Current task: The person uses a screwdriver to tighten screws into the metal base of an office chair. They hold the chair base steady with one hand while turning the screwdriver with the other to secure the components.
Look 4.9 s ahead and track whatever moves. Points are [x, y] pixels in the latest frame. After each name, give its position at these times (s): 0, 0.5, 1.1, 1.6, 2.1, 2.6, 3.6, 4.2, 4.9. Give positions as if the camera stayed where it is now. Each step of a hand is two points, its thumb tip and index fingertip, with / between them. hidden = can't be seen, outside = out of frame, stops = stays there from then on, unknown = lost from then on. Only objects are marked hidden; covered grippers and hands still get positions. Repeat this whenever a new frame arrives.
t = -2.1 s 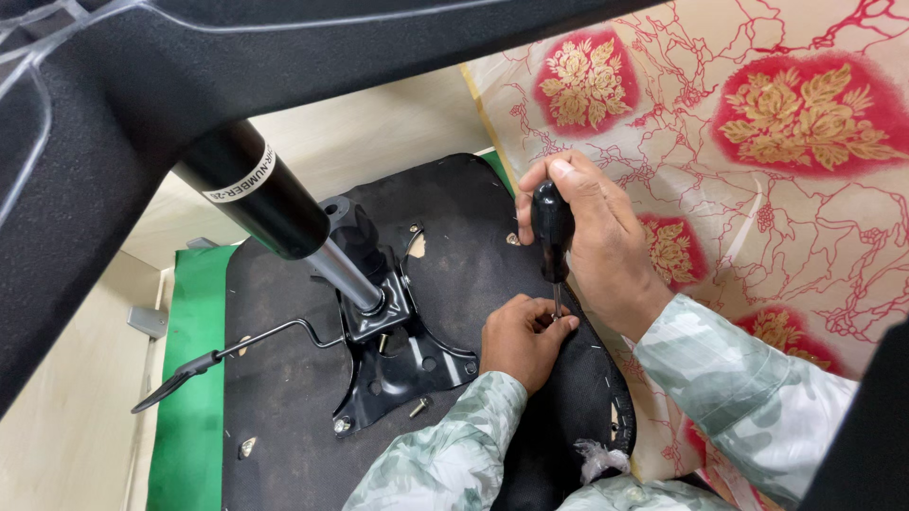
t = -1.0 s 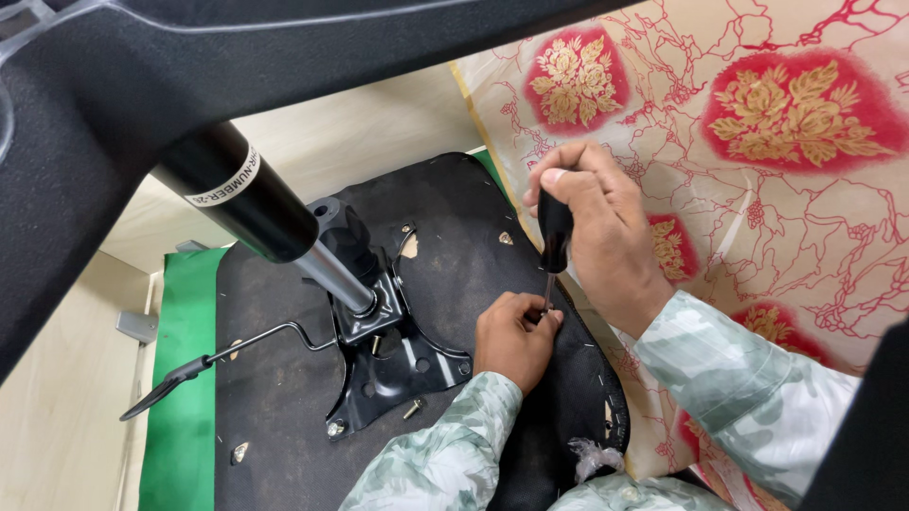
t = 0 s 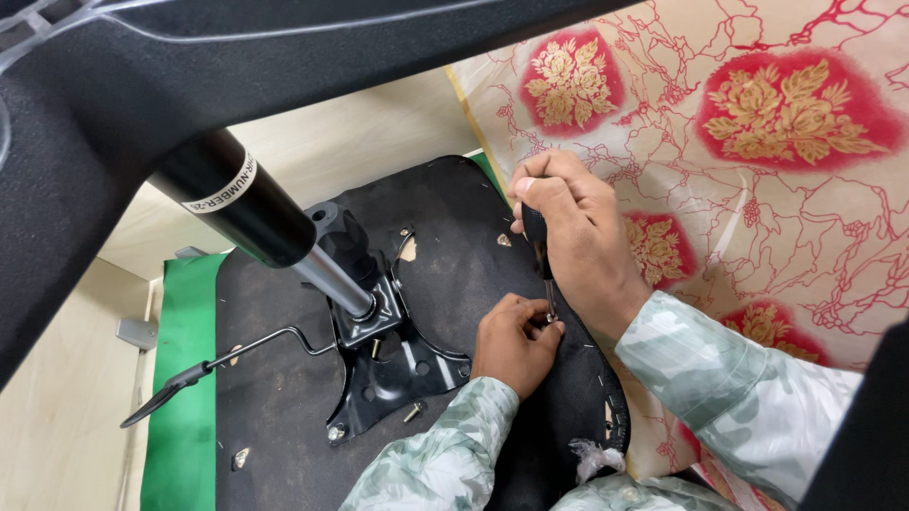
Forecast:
black-handled screwdriver: [540, 247] [542, 246] [537, 242] [543, 245] [536, 242] [543, 246] [558, 248] [557, 246] [551, 240]
right hand: [531, 180]/[517, 189] [544, 169]/[525, 175] [544, 163]/[517, 185] [542, 169]/[515, 185] [519, 178]/[526, 181] [542, 188]/[521, 184] [555, 186]/[532, 207] [555, 179]/[536, 192] [554, 159]/[529, 191]

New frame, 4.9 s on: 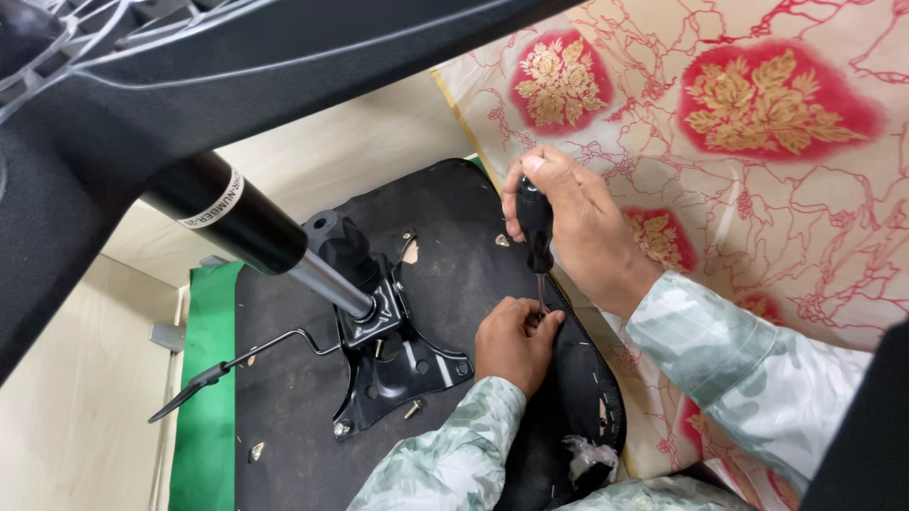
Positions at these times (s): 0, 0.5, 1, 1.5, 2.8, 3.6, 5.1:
black-handled screwdriver: [537, 238] [536, 238] [534, 246] [536, 247] [539, 239] [546, 239] [561, 233]
right hand: [536, 159]/[514, 192] [531, 172]/[508, 183] [530, 175]/[501, 200] [522, 169]/[508, 208] [530, 171]/[504, 194] [541, 181]/[512, 205] [567, 173]/[533, 189]

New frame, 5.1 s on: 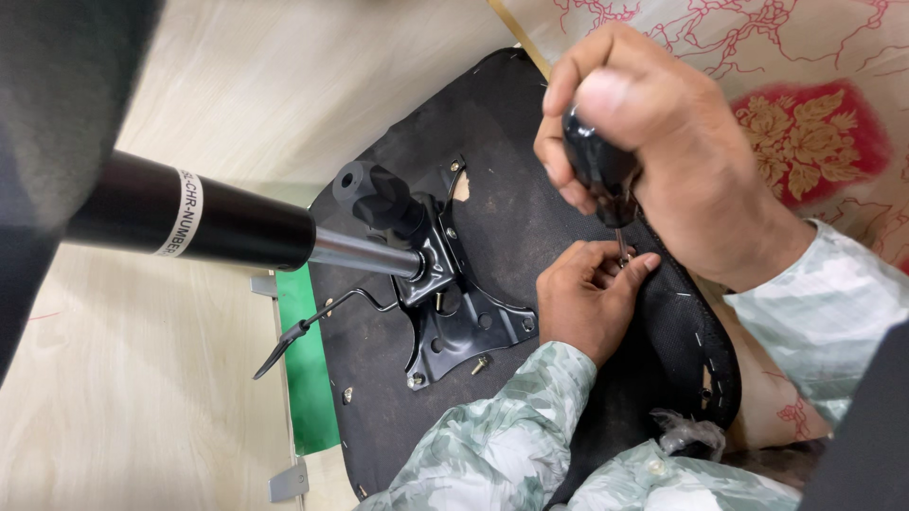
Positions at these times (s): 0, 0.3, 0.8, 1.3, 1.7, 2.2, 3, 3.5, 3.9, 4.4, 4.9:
black-handled screwdriver: [608, 185] [592, 187] [571, 198] [569, 193] [575, 179] [568, 176] [568, 155] [553, 181] [551, 191] [555, 184] [539, 177]
silver screw: [623, 263] [623, 263] [627, 253] [634, 247] [639, 242] [639, 237] [624, 228] [636, 238] [631, 240] [638, 237] [634, 232]
left hand: [653, 259]/[629, 252] [644, 263]/[627, 249] [663, 253]/[630, 247] [656, 249]/[633, 237] [654, 249]/[645, 225] [652, 243]/[636, 227] [642, 228]/[623, 222] [655, 242]/[636, 231] [659, 244]/[637, 233] [659, 242]/[635, 232] [654, 236]/[644, 220]
right hand: [606, 85]/[560, 116] [550, 106]/[537, 129] [542, 109]/[525, 120] [543, 87]/[508, 136] [551, 81]/[550, 87] [551, 72]/[516, 94] [557, 23]/[528, 50] [498, 102]/[508, 104] [530, 111]/[518, 110] [523, 88]/[489, 114] [486, 107]/[488, 121]

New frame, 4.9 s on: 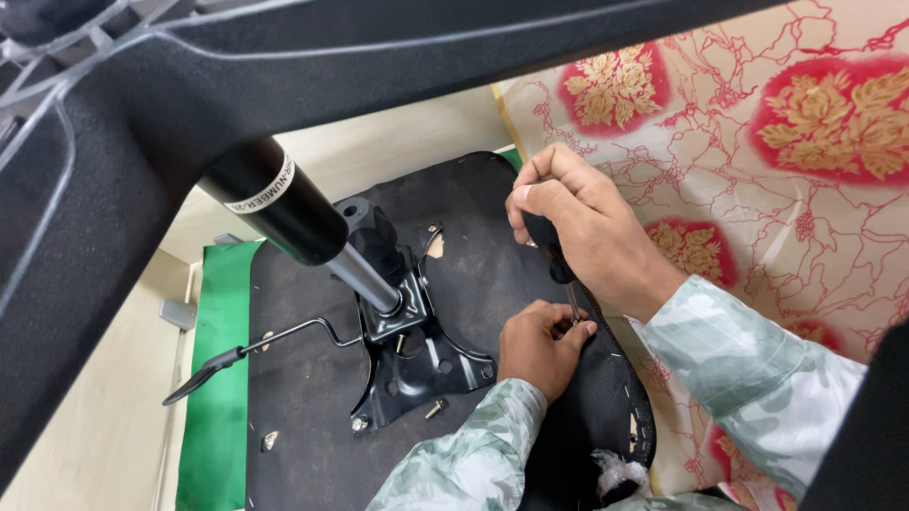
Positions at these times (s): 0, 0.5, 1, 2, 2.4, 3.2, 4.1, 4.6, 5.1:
black-handled screwdriver: [551, 247] [579, 240] [570, 255] [555, 251] [568, 249] [579, 251] [561, 248] stops
right hand: [526, 188]/[522, 199] [572, 167]/[547, 193] [556, 195]/[552, 210] [543, 176]/[523, 192] [567, 164]/[537, 204] [582, 177]/[551, 192] [551, 177]/[521, 198] [549, 186]/[521, 200] [570, 170]/[538, 208]

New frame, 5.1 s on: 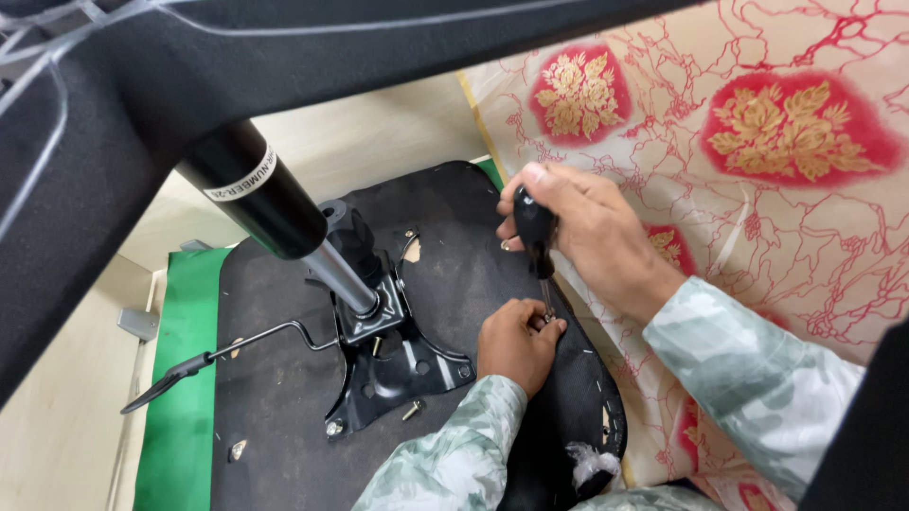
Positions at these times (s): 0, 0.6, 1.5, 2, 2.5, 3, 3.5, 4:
black-handled screwdriver: [537, 244] [532, 247] [536, 250] [539, 250] [554, 242] stops
right hand: [542, 170]/[513, 206] [515, 190]/[504, 192] [533, 177]/[498, 201] [527, 179]/[515, 207] [546, 179]/[547, 173] [550, 186]/[528, 185] [559, 174]/[545, 187] [573, 182]/[540, 196]

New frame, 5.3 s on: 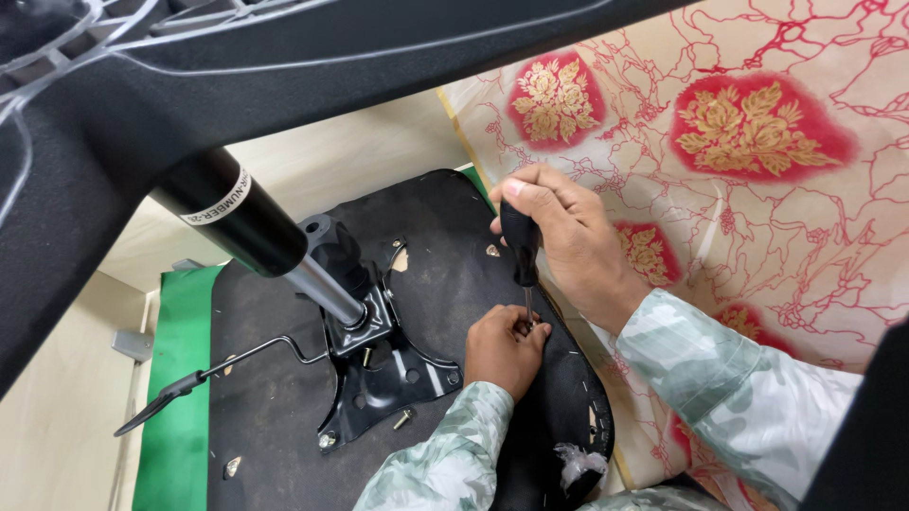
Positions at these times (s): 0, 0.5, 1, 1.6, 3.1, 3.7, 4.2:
black-handled screwdriver: [523, 253] [629, 193] [637, 269] [537, 352] [340, 434] [284, 445] [306, 423]
silver screw: [530, 324] [531, 319] [519, 344] [502, 379] stops
left hand: [548, 326]/[533, 319] [538, 317]/[531, 309] [509, 327]/[508, 333] [463, 433]/[460, 439] [366, 448]/[368, 434] [375, 446]/[379, 431] [375, 454]/[378, 427]
right hand: [517, 184]/[495, 198] [637, 132]/[658, 114] [648, 203]/[662, 190] [553, 286]/[543, 287] [307, 377]/[324, 366] [241, 397]/[254, 385] [277, 367]/[294, 358]

